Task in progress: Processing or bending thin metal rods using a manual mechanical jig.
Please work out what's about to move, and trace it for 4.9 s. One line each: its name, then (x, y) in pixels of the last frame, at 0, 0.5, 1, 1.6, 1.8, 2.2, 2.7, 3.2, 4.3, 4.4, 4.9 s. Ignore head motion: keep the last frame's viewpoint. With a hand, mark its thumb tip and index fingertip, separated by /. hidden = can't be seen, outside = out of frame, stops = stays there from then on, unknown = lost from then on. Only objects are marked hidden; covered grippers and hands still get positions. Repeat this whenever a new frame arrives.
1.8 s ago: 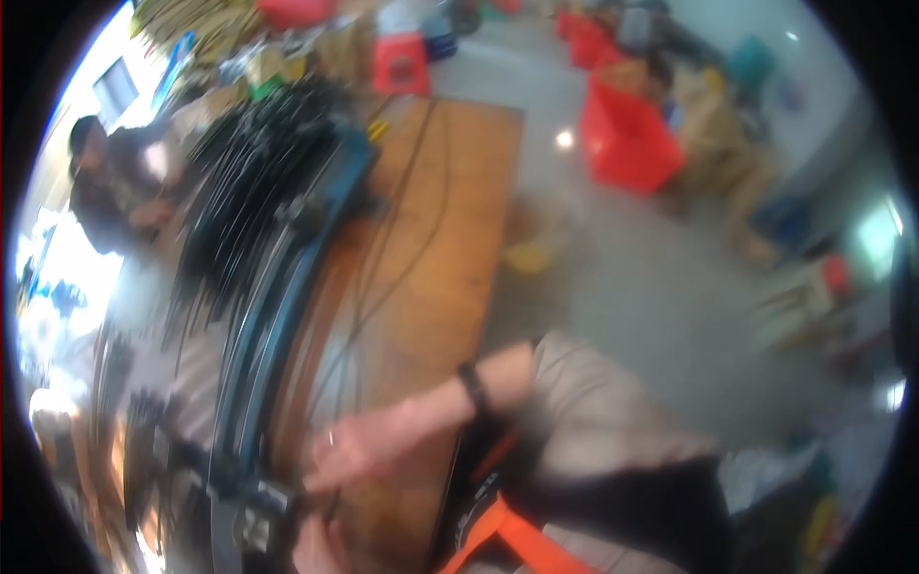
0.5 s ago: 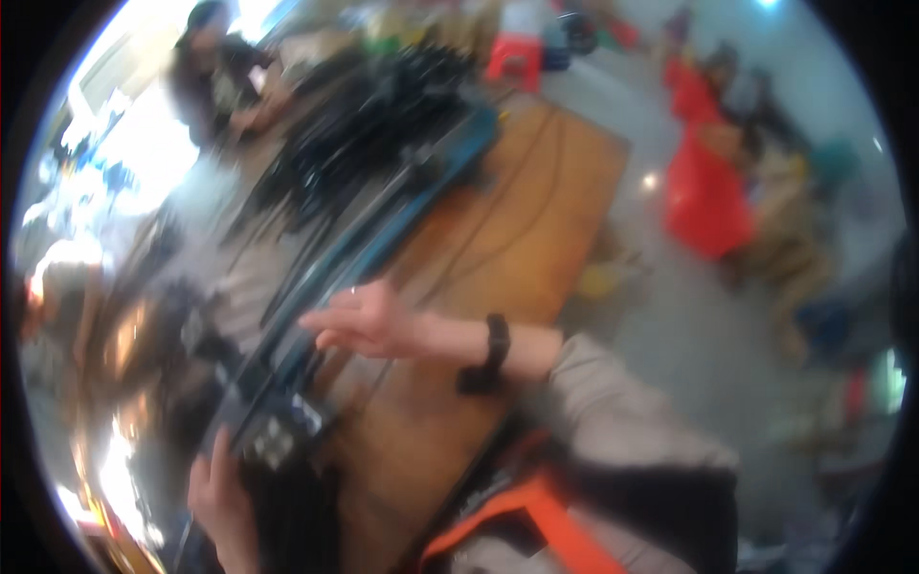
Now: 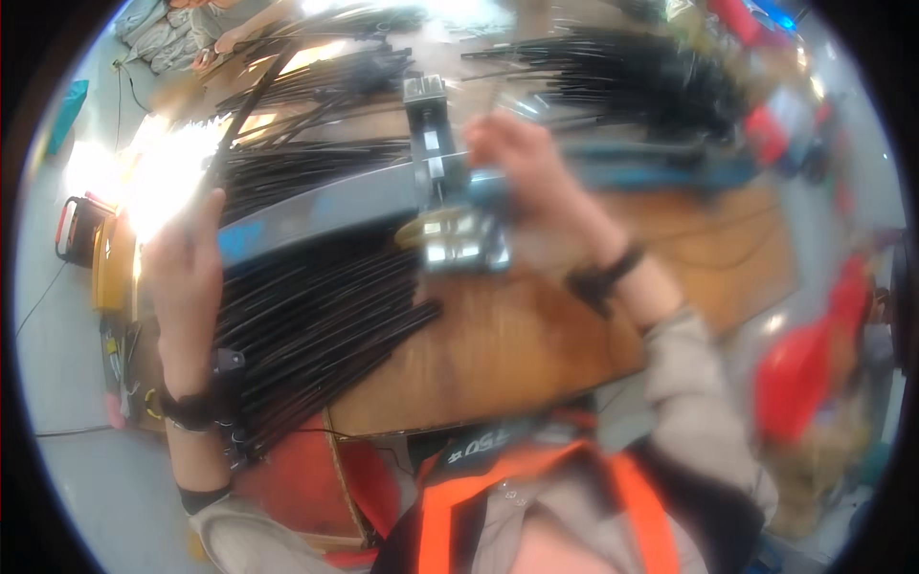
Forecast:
thin black rod: (258, 98) (263, 150) (344, 188) (400, 176) (402, 172) (395, 169) (392, 161) (347, 354) hidden hidden hidden
thin black rod: hidden hidden hidden hidden hidden hidden hidden hidden (597, 191) (611, 164) (560, 169)
left hand: (210, 209)/(204, 194) (224, 245)/(219, 229) (321, 204)/(325, 194) (391, 166)/(372, 179) (392, 170)/(376, 181) (382, 171)/(374, 176) (379, 167)/(377, 167) (386, 330)/(371, 323) (442, 250)/(475, 220) (468, 207)/(500, 182) (457, 201)/(494, 175)
right hand: (480, 147)/(474, 145) (386, 159)/(392, 159) (649, 146)/(645, 142) (653, 146)/(651, 143) (630, 165)/(623, 150) (568, 225)/(564, 209) (533, 224)/(532, 210) (524, 282)/(524, 276) (595, 214)/(606, 184) (618, 201)/(632, 172) (592, 189)/(596, 165)

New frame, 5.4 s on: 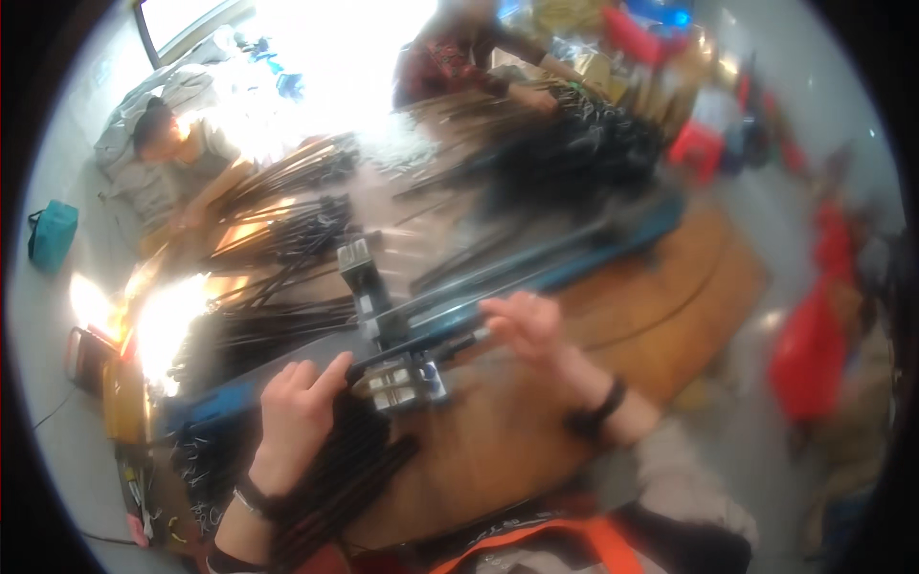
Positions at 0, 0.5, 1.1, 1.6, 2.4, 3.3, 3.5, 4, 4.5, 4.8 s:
thin black rod: (438, 327) (234, 305) (241, 336) (245, 338) (236, 335) (331, 346) (341, 335) (356, 323) stops
left hand: (355, 383)/(371, 360) (213, 381)/(208, 366) (224, 415)/(219, 400) (223, 409)/(217, 393) (220, 407)/(214, 392) (328, 352)/(318, 357) (330, 343)/(320, 348) (353, 334)/(344, 336) stops
right hand: (467, 345)/(460, 318) (431, 296)/(431, 297) (338, 307)/(341, 300) (397, 266)/(396, 264) (340, 325)/(336, 319) (570, 237)/(570, 235) (572, 232)/(571, 230) (573, 232)/(572, 230) (561, 240)/(553, 230) (525, 320)/(516, 310)

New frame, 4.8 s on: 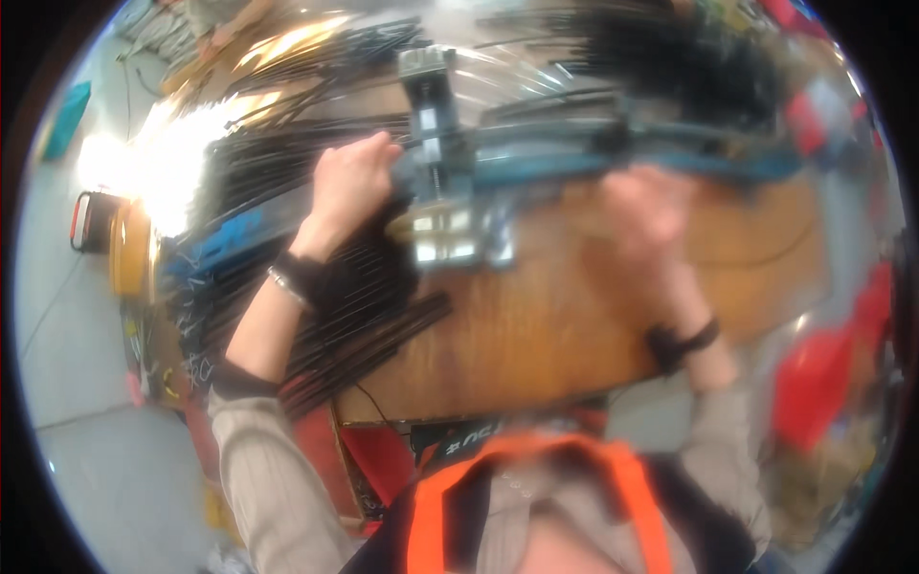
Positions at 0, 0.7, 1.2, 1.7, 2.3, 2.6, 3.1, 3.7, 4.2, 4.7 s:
thin black rod: (402, 143) (402, 140) (343, 366) hidden hidden hidden hidden hidden hidden hidden
thin black rod: hidden hidden hidden (474, 340) (627, 306) (669, 209) (618, 141) (572, 156) (215, 104) (228, 168)
left hand: (392, 151)/(387, 157) (389, 141)/(381, 143) (359, 356)/(344, 351) (446, 371)/(443, 365) (448, 348)/(457, 334) (444, 268)/(474, 233) (450, 173)/(506, 133) (372, 222)/(407, 194) (184, 206)/(183, 179) (200, 271)/(193, 244)
right hand: (620, 195)/(615, 179) (545, 210)/(542, 194) (569, 281)/(562, 275) (503, 347)/(494, 328) (500, 322)/(493, 294) (594, 245)/(607, 211) (611, 176)/(622, 139) (555, 222)/(573, 166) (569, 152)/(567, 140) (394, 134)/(381, 124)

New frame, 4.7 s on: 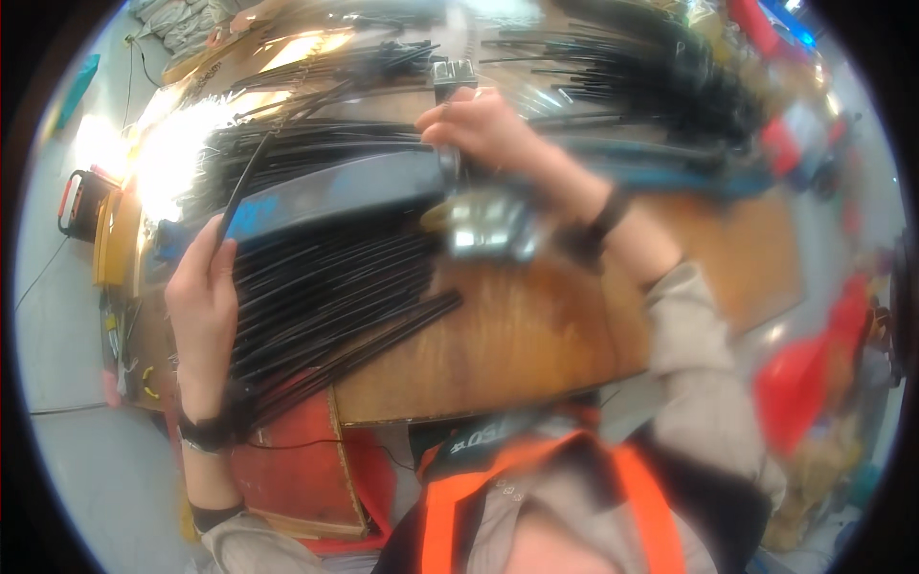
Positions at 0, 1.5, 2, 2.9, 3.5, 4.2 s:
thin black rod: (269, 141) (431, 149) (427, 146) (428, 147) (431, 141) (321, 140)
left hand: (222, 242)/(217, 213) (429, 154)/(421, 159) (423, 150)/(421, 156) (432, 149)/(421, 155) (432, 146)/(420, 152) (350, 147)/(336, 117)
right hand: (427, 136)/(415, 126) (644, 169)/(641, 149) (592, 230)/(588, 218) (586, 254)/(583, 249) (555, 204)/(545, 195) (592, 282)/(587, 273)

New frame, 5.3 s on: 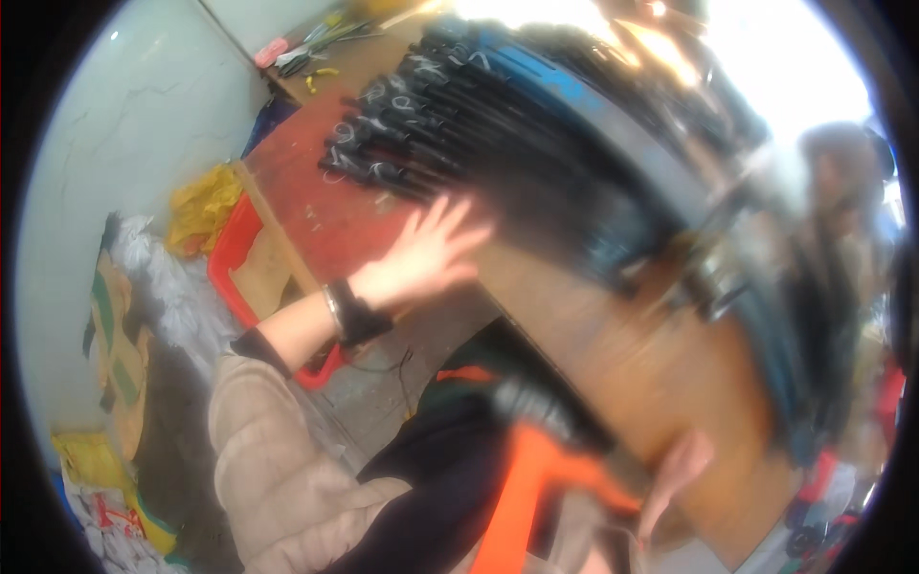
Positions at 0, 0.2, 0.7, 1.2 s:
left hand: (458, 267)/(472, 223) (459, 308)/(485, 265) (450, 227)/(445, 199) (343, 147)/(331, 153)
right hand: (686, 435)/(691, 428) (689, 446)/(698, 441) (684, 452)/(693, 447) (685, 458)/(693, 452)

